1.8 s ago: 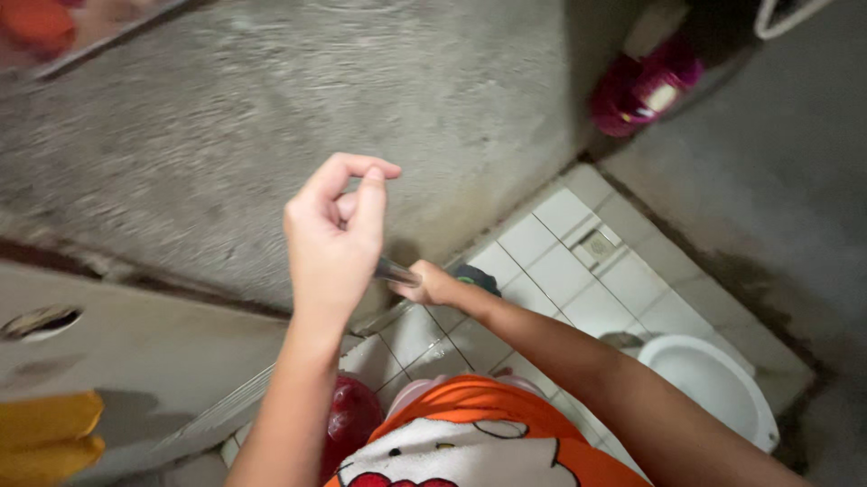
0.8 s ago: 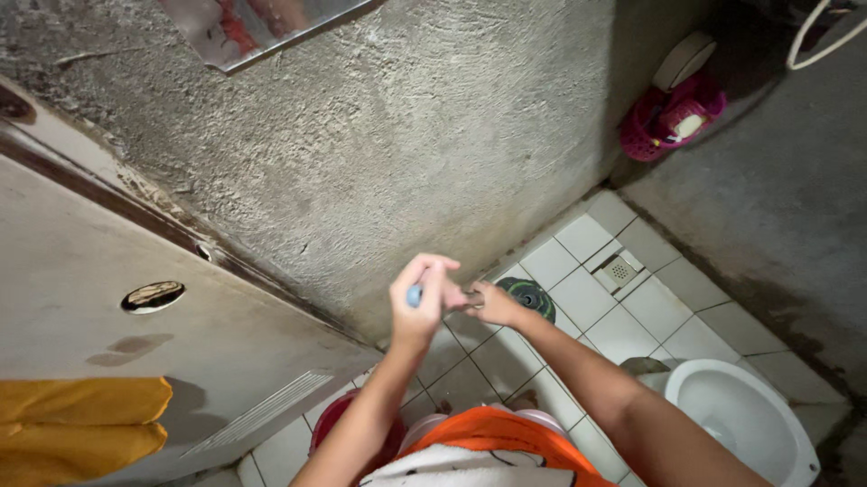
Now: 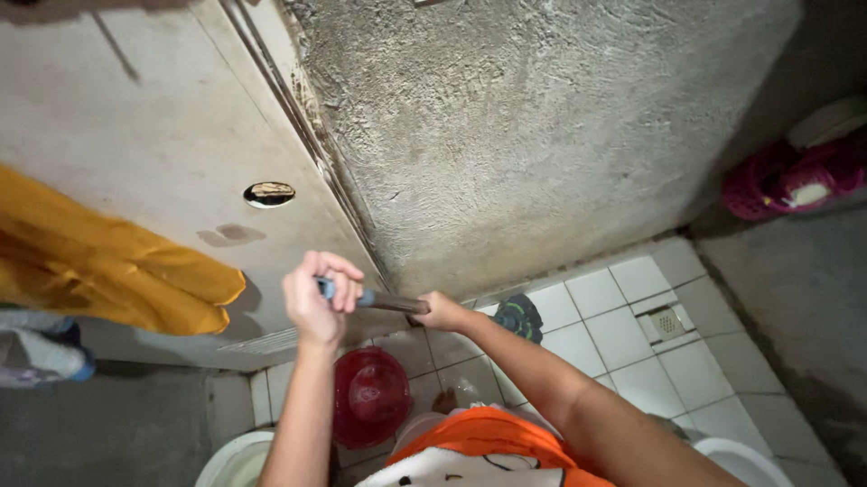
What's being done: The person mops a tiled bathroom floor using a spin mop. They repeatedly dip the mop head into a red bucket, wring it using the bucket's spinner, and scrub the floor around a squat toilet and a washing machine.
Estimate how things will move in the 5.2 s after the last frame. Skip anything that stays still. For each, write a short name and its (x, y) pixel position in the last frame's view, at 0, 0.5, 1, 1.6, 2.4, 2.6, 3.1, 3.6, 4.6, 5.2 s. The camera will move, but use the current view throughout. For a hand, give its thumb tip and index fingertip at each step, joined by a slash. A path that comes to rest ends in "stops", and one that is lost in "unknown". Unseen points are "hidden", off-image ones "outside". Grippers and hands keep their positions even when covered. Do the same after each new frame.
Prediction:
spin mop with metal handle and dark green head: (420, 307) (537, 301) (540, 322) (394, 365) (543, 308) (580, 304) (648, 321) (610, 315) (542, 304) (637, 306)
left hand: (303, 253)/(350, 274) (488, 253)/(521, 278) (494, 292)/(524, 312) (238, 366)/(300, 380) (490, 249)/(527, 278) (544, 248)/(576, 278) (645, 298)/(661, 329) (614, 280)/(629, 323) (521, 268)/(540, 303) (637, 307)/(639, 334)
right hand: (414, 318)/(417, 315) (520, 309)/(523, 302) (518, 322)/(525, 314) (389, 366)/(390, 353) (520, 317)/(520, 305) (554, 312)/(556, 302) (615, 324)/(623, 311) (573, 309)/(580, 306) (522, 315)/(525, 306) (613, 312)/(620, 296)

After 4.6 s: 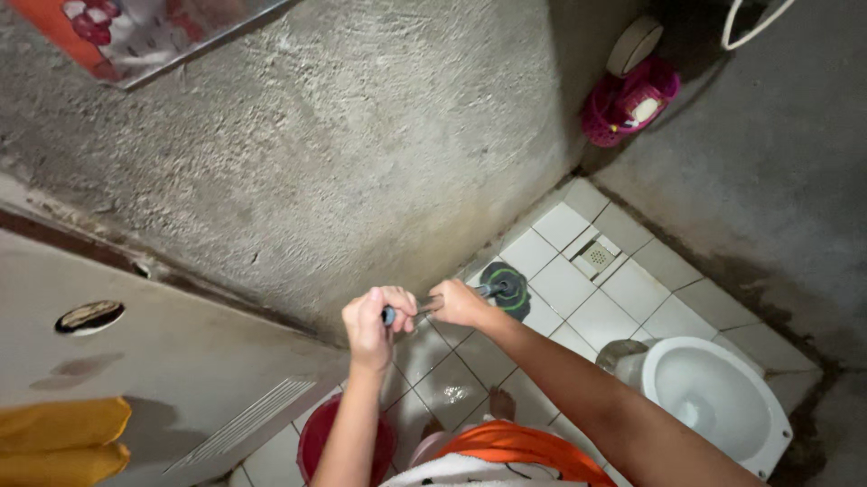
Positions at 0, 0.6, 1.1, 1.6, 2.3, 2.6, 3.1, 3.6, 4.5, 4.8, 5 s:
spin mop with metal handle and dark green head: (433, 303) (535, 263) (513, 273) (391, 344) (464, 328) (505, 301) (550, 256) (526, 255) (435, 315) (408, 347) (389, 356)
left hand: (374, 289)/(408, 312) (520, 270)/(533, 293) (481, 265)/(499, 299) (283, 313)/(329, 353) (416, 341)/(439, 374) (481, 310)/(500, 338) (529, 264)/(544, 287) (501, 229)/(518, 266) (418, 272)/(414, 289) (352, 313)/(369, 349) (316, 333)/(330, 366)
right hand: (435, 315)/(436, 304) (525, 274)/(527, 257) (507, 281)/(502, 267) (386, 350)/(393, 339) (467, 328)/(459, 324) (501, 307)/(500, 295) (542, 287)/(538, 254) (518, 267)/(514, 248) (433, 323)/(444, 322) (419, 357)/(425, 344) (414, 362)/(428, 353)

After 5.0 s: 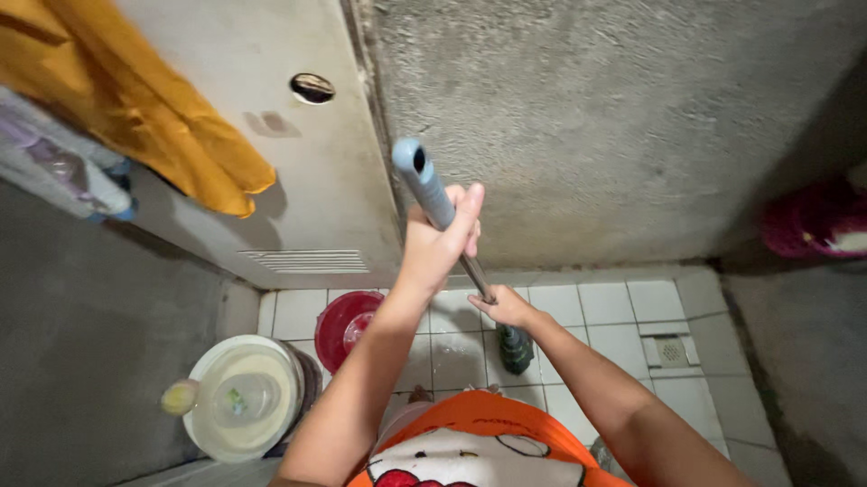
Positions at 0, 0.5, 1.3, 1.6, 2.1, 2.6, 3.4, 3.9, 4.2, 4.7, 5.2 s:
spin mop with metal handle and dark green head: (474, 271) (380, 249) (179, 267) (270, 298) (372, 360) (432, 403) (485, 411) (545, 485) outside (441, 389) (451, 391)
left hand: (474, 190)/(465, 223) (370, 180)/(369, 219) outside/(18, 164) (216, 212)/(254, 260) (367, 300)/(377, 332) (444, 392)/(461, 407) (497, 383)/(500, 398) outside/(458, 485) outside outside outside
right hand: (472, 300)/(485, 303) (366, 262)/(367, 233) (173, 269)/(190, 275) (265, 324)/(259, 309) (351, 372)/(341, 355) (368, 387)/(340, 370) (432, 398)/(398, 385) (412, 350)/(390, 345) (414, 355)/(387, 345) (403, 365)/(392, 364) (389, 360)/(385, 369)

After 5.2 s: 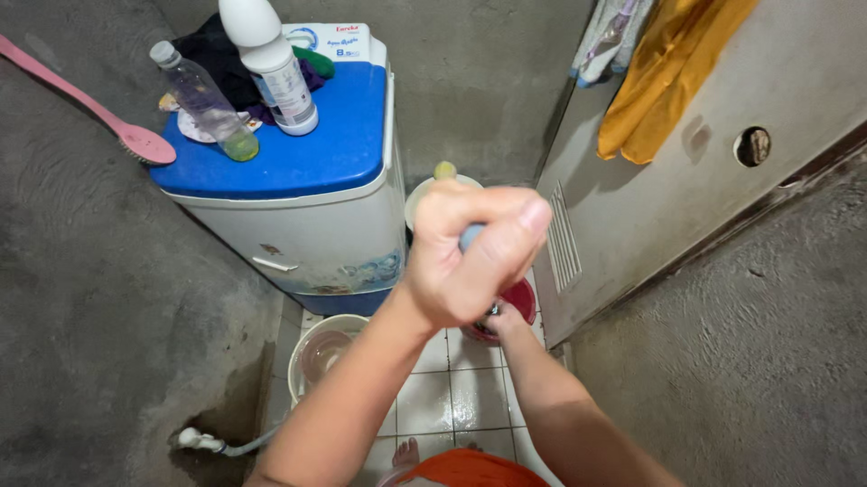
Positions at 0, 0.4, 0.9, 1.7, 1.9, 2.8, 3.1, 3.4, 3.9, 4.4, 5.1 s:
spin mop with metal handle and dark green head: (485, 291) (471, 289) (454, 277) (464, 269) (441, 267) (409, 279) (421, 263) (421, 270) (424, 273) (411, 277) (403, 258)
left hand: (530, 211)/(502, 268) (460, 177)/(456, 260) (394, 162)/(373, 247) (481, 213)/(462, 251) (423, 191)/(415, 247) (302, 243)/(253, 276) (351, 180)/(329, 253) (338, 190)/(341, 260) (380, 188)/(385, 245) (323, 174)/(319, 253) (291, 133)/(286, 201)
right hand: (488, 288)/(480, 285) (485, 283)/(479, 281) (482, 291)/(477, 288) (479, 289)/(474, 285) (464, 308)/(475, 303) (460, 306)/(460, 300) (459, 289)/(465, 287) (466, 283)/(476, 281) (456, 310)/(466, 286) (445, 305)/(455, 300) (453, 318)/(447, 301)

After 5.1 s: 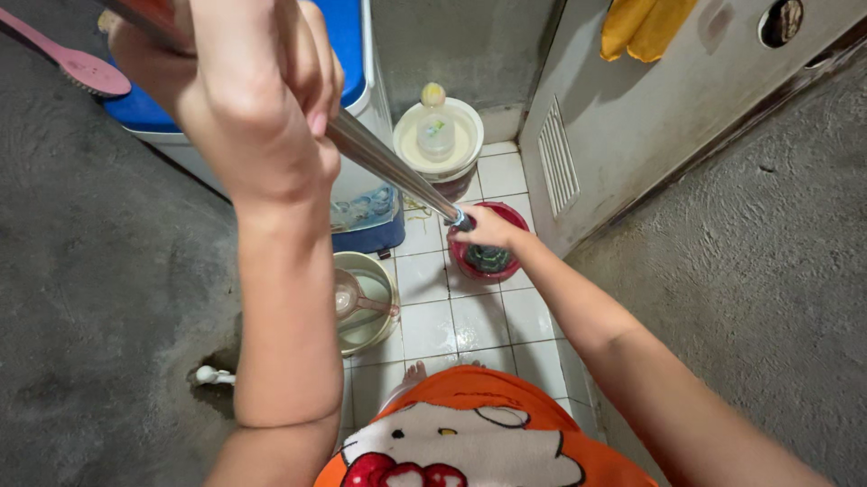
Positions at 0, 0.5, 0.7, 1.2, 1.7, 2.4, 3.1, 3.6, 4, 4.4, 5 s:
spin mop with metal handle and dark green head: (400, 173) (383, 176) (395, 171) (472, 116) (477, 71) (494, 118) (508, 117) (522, 84) (519, 106) (513, 124) (516, 140)
left hand: outside/(260, 69) outside/(202, 97) outside/(220, 62) (453, 132)/(415, 70) (488, 129)/(486, 109) (515, 85)/(509, 95) (544, 94)/(520, 63) (536, 121)/(513, 95) (551, 56)/(545, 37) (558, 19)/(524, 13) outside
right hand: (453, 241)/(446, 225) (486, 242)/(478, 214) (456, 239)/(450, 218) (470, 185)/(472, 174) (467, 108)/(474, 88) (501, 196)/(505, 146) (492, 159)/(502, 156) (498, 131)/(504, 121) (487, 151)/(496, 149) (487, 160)/(495, 157) (487, 168)/(494, 159)

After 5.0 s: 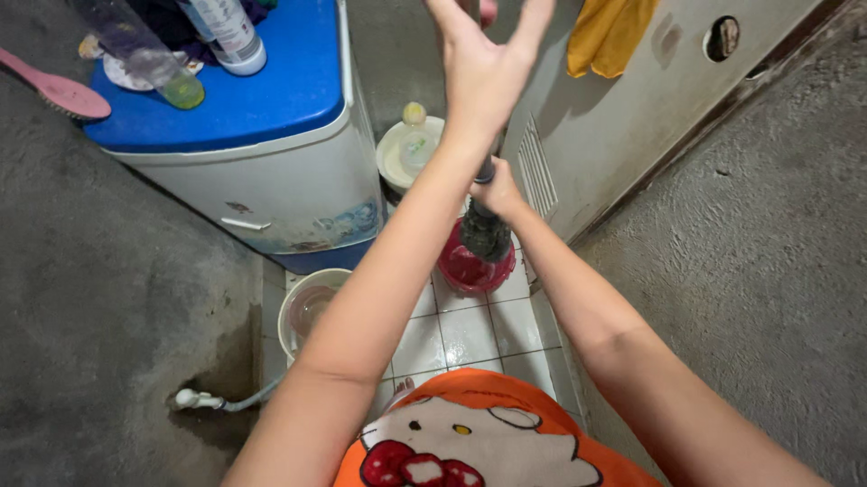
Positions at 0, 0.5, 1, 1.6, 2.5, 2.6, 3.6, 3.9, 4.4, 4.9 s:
spin mop with metal handle and dark green head: (485, 149) (455, 164) (448, 152) (441, 189) (424, 178) (424, 182) (427, 185) (419, 188) (390, 204) (360, 233)
left hand: outside (447, 136)/(416, 123) (452, 84)/(428, 93) (457, 179)/(424, 200) (414, 128)/(384, 157) (421, 138)/(398, 166) (433, 144)/(407, 165) (390, 123)/(396, 141) (306, 134)/(309, 175) (206, 148)/(209, 210)
right hand: (464, 178)/(470, 168) (455, 210)/(457, 206) (464, 211)/(467, 199) (465, 229)/(449, 208) (449, 229)/(438, 187) (448, 231)/(439, 179) (447, 221)/(430, 197) (445, 222)/(430, 192) (474, 226)/(475, 219) (506, 249)/(480, 240)

